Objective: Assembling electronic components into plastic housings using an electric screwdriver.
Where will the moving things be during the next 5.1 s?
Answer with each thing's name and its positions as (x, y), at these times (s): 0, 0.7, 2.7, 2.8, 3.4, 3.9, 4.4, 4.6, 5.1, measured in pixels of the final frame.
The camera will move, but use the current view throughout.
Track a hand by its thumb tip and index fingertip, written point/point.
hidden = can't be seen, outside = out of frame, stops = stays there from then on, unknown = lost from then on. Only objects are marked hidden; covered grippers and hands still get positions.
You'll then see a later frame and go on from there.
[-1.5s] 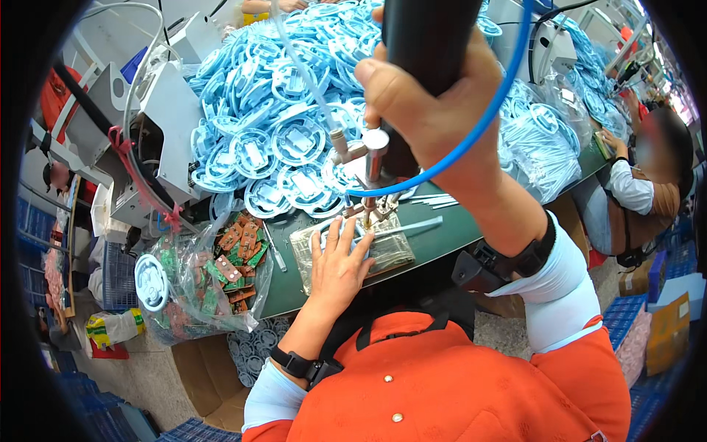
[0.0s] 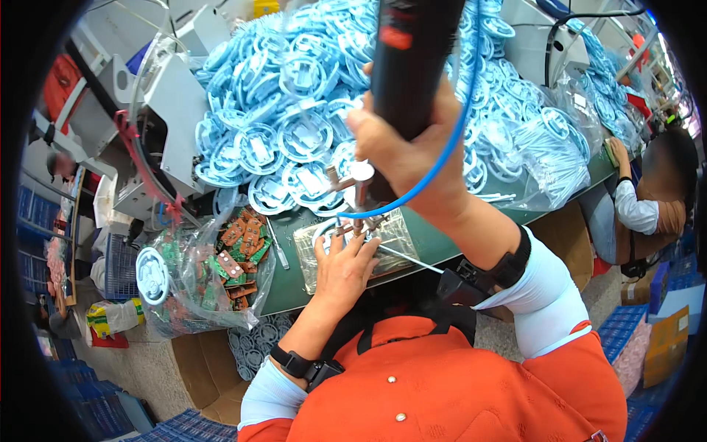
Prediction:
black electric screwdriver: (405, 88) (443, 12) stops
light blue round plastic housing with stick: (340, 238) (287, 288) hidden hidden hidden hidden hidden hidden hidden
left hand: (373, 263)/(377, 240) (292, 307)/(266, 288) (153, 275)/(176, 226) (279, 293)/(274, 271) (325, 280)/(312, 261) (334, 279)/(317, 257) (326, 280)/(308, 255) (323, 274)/(306, 249) (316, 276)/(300, 251)
right hand: (357, 110)/(376, 68) (479, 139)/(488, 118) unknown

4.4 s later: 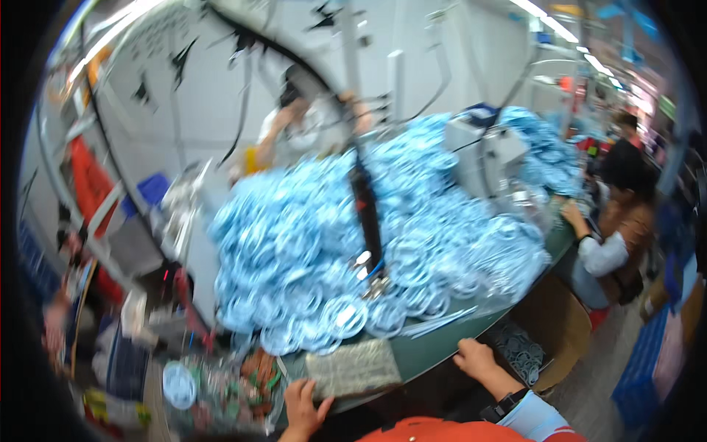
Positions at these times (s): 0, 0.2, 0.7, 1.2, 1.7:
right hand: (455, 356)/(463, 351) (452, 357)/(460, 351) (454, 358)/(458, 352) (451, 365)/(457, 358) (458, 374)/(459, 366)

